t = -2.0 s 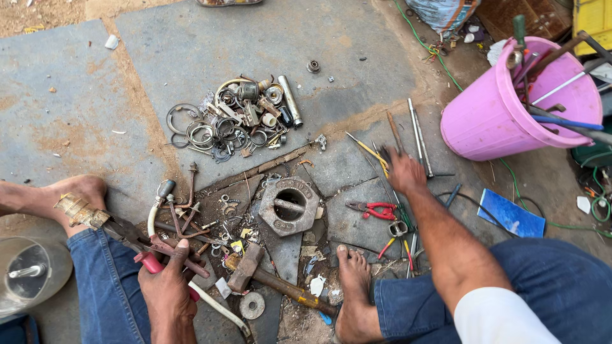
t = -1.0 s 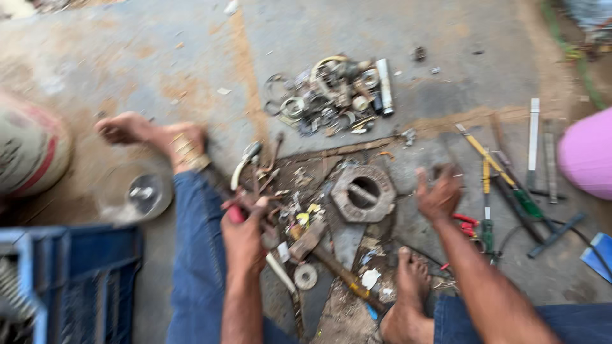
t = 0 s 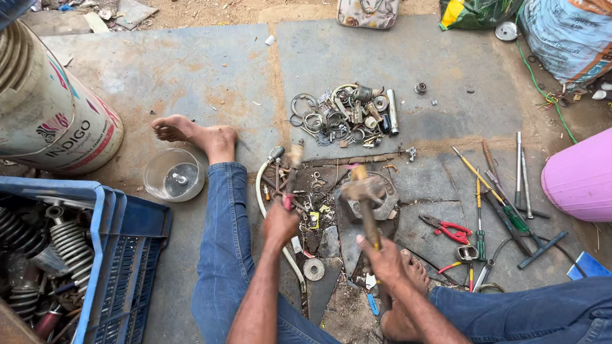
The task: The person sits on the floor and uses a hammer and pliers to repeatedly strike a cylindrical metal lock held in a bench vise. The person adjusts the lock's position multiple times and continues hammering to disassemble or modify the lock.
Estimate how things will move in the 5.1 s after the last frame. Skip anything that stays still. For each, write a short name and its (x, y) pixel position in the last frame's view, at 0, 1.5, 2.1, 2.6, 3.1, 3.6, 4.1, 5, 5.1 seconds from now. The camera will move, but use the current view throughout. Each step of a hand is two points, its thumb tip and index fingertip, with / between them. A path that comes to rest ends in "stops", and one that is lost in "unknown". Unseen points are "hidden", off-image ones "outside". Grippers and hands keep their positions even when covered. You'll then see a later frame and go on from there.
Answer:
wooden-handled hammer: (368, 218) (481, 163) (461, 154) (398, 178) (358, 210) (358, 216) (326, 265) (325, 238) (330, 243)
large red-handled pliers: (289, 191) (320, 227) (320, 223) (318, 223) (315, 227) (312, 231) (271, 207) (285, 207) (289, 209)
cylindrical brass lock body: (295, 155) (341, 205) (341, 201) (337, 202) (337, 203) (333, 207) (269, 173) (287, 172) (290, 176)
left hand: (292, 215)/(287, 208) (311, 248)/(308, 243) (313, 242)/(306, 240) (310, 244)/(305, 241) (307, 246)/(304, 243) (307, 245)/(301, 248) (285, 223)/(277, 228) (291, 224)/(286, 226) (298, 224)/(290, 226)
right hand: (358, 244)/(363, 253) (464, 217)/(441, 201) (446, 203)/(426, 198) (400, 208)/(397, 219) (364, 224)/(376, 233) (363, 244)/(367, 244) (319, 286)/(328, 284) (311, 254)/(314, 257) (316, 255)/(318, 256)

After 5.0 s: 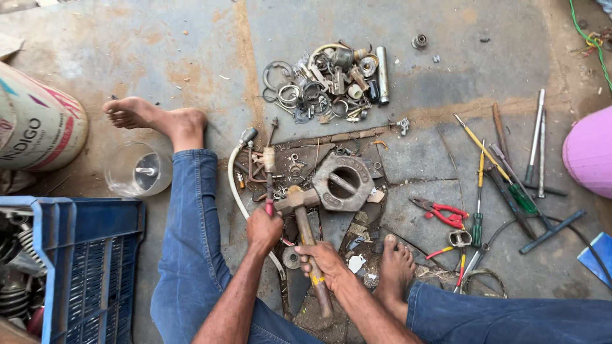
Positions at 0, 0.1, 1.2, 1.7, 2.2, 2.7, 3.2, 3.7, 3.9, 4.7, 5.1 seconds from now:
wooden-handled hammer: (308, 237) (313, 242) (390, 227) (369, 217) (375, 199) (500, 152) (434, 169) (367, 210) (379, 216) (376, 221) (368, 236)
large red-handled pliers: (270, 198) (274, 200) (316, 212) (313, 216) (318, 212) (316, 221) (314, 227) (309, 217) (306, 215) (299, 211) (331, 226)
cylindrical brass lock body: (269, 159) (273, 163) (338, 186) (334, 189) (341, 185) (336, 195) (334, 202) (329, 192) (330, 185) (318, 181) (361, 199)
left hand: (277, 216)/(272, 217) (284, 216)/(276, 217) (305, 237)/(302, 232) (308, 235)/(301, 232) (310, 237)/(306, 233) (308, 234)/(299, 236) (306, 240)/(298, 243) (302, 240)/(295, 237) (303, 231)/(287, 219) (302, 212)/(296, 205) (330, 243)/(327, 228)
right hand: (297, 250)/(302, 251) (303, 251)/(306, 250) (374, 259)/(385, 259) (358, 235)/(372, 234) (378, 227)/(384, 217) (417, 214)/(403, 206) (428, 216)/(417, 211) (370, 221)/(375, 238) (375, 222)/(374, 238) (369, 226)/(387, 226) (374, 210)/(364, 182)

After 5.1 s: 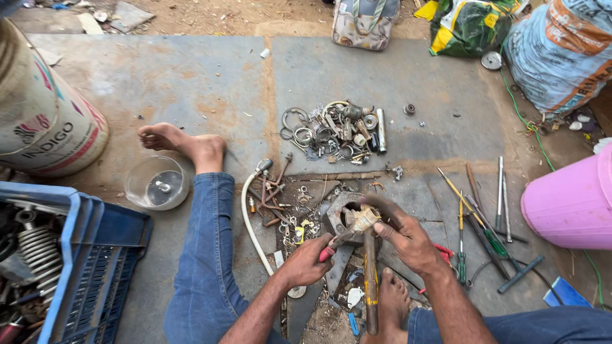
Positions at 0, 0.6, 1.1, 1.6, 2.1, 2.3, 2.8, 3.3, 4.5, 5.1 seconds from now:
wooden-handled hammer: (370, 256) (370, 256) (370, 256) (370, 256) (364, 248) (365, 244) (366, 220) (460, 205) (402, 192) (346, 238)
large red-handled pliers: (333, 246) (336, 248) (330, 247) (302, 241) (303, 240) (304, 241) (305, 238) (305, 239) (305, 241) (300, 238)
cylindrical brass lock body: (363, 220) (371, 223) (364, 226) (323, 219) (327, 222) (328, 224) (329, 220) (330, 223) (331, 227) (324, 224)
left hand: (331, 261)/(329, 247) (325, 265)/(336, 243) (322, 257)/(323, 250) (291, 258)/(290, 251) (299, 256)/(290, 252) (297, 254)/(288, 255) (294, 245)/(292, 249) (294, 243)/(293, 246) (300, 245)/(294, 248) (292, 243)/(288, 246)
right hand: (377, 226)/(368, 204) (377, 226)/(377, 213) (368, 228)/(371, 213) (375, 235)/(383, 234) (356, 244)/(356, 251) (354, 251)/(361, 254) (369, 241)/(376, 233) (466, 224)/(443, 209) (424, 231)/(422, 224) (356, 240)/(364, 252)

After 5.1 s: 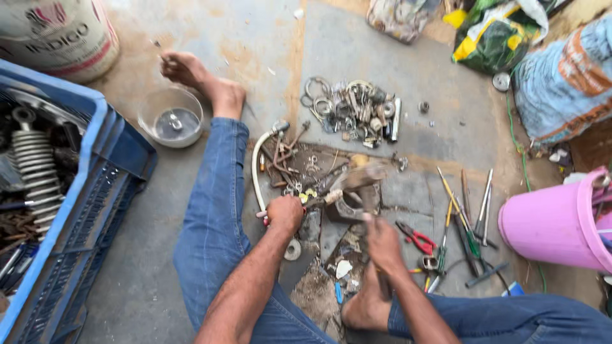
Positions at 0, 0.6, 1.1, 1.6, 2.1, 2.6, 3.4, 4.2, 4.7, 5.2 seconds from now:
wooden-handled hammer: (369, 205) (358, 211) (511, 175) (443, 151) (349, 218) (314, 260) (320, 263) stops
large red-handled pliers: (307, 205) (301, 206) (302, 204) (299, 202) (297, 207) (306, 188) (312, 182) (319, 192) (336, 193) (335, 195)
cylindrical brass lock body: (333, 197) (328, 193) (328, 192) (325, 193) (322, 197) (332, 172) (325, 170) (344, 174) (372, 188) (367, 202)
hexagonal iron weight: (354, 197) (354, 197) (354, 197) (354, 197) (354, 197) (354, 197) (345, 196) (359, 193) (386, 185) (386, 185)
left hand: (299, 208)/(293, 210) (295, 209)/(290, 210) (291, 208)/(288, 211) (289, 208)/(284, 208) (288, 210)/(284, 210) (298, 192)/(299, 183) (312, 182)/(313, 174) (312, 199)/(311, 194) (327, 200)/(327, 185) (340, 197)/(331, 187)
right hand: (368, 214)/(369, 227) (357, 221)/(362, 229) (422, 200)/(417, 204) (434, 209)/(437, 198) (345, 228)/(353, 238) (308, 283)/(315, 284) (329, 220)/(328, 179) (343, 207)/(362, 173) (383, 194)/(384, 178) (373, 210)/(379, 187)

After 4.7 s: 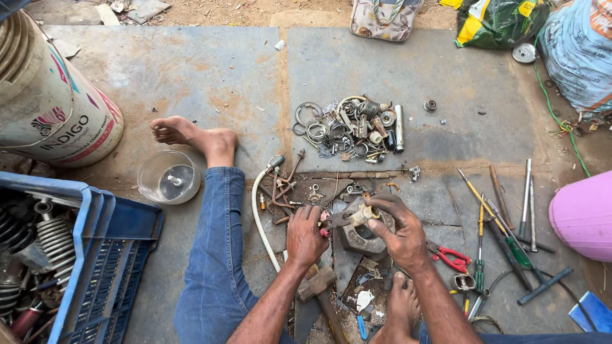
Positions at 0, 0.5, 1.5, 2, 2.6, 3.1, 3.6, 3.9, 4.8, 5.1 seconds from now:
large red-handled pliers: (330, 224) (327, 228) (329, 218) (325, 222) (318, 226) (319, 228) (320, 229) (318, 228) (345, 257) (346, 254)
cylindrical brass lock body: (363, 215) (355, 235) (371, 212) (364, 213) (341, 226) (343, 238) (341, 244) (334, 246) (364, 225) (369, 220)
left hand: (323, 232)/(318, 217) (333, 228)/(320, 220) (315, 226)/(310, 212) (319, 231)/(314, 217) (324, 223)/(317, 216) (328, 224)/(321, 217) (340, 224)/(322, 219) (341, 226)/(322, 220) (356, 278)/(354, 271) (357, 279)/(355, 275)
right hand: (370, 225)/(369, 206) (354, 252)/(356, 225) (384, 222)/(381, 204) (407, 238)/(417, 220) (369, 297)/(371, 281) (365, 296)/(367, 279) (360, 295)/(361, 278) (362, 292)/(363, 274) (376, 238)/(367, 201) (377, 234)/(372, 204)

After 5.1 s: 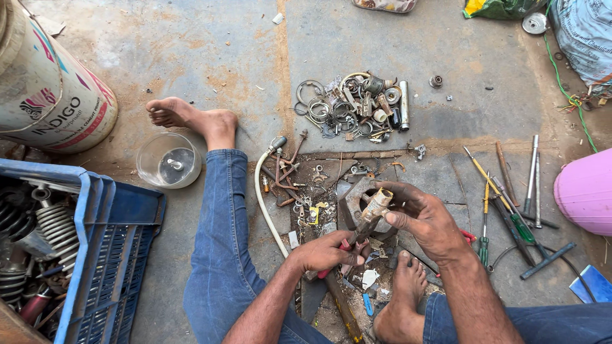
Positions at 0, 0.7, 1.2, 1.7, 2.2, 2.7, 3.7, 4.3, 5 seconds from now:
wooden-handled hammer: (338, 293) (338, 293) (338, 293) (332, 287) (365, 286) (415, 186) (387, 206) (375, 204) (361, 225)
large red-handled pliers: (353, 238) (352, 231) (336, 215) (320, 219) (324, 217) (324, 218) (322, 223) (318, 213) (312, 220)
cylindrical brass lock body: (377, 204) (383, 196) (361, 184) (347, 200) (350, 201) (349, 200) (347, 209) (344, 198) (334, 204)
left hand: (365, 263)/(362, 259) (364, 251)/(359, 234) (341, 238)/(333, 232) (313, 237)/(312, 227) (313, 231)/(314, 222) (314, 232)/(311, 226) (315, 230)/(309, 230) (315, 227)/(307, 227) (305, 229)/(297, 229)
right hand: (387, 219)/(380, 188) (389, 211)/(391, 183) (372, 209)/(379, 197) (332, 311)/(344, 295) (359, 305)/(370, 305) (391, 217)/(396, 224) (397, 219)/(400, 232) (382, 220)/(384, 229) (364, 239)/(373, 246)

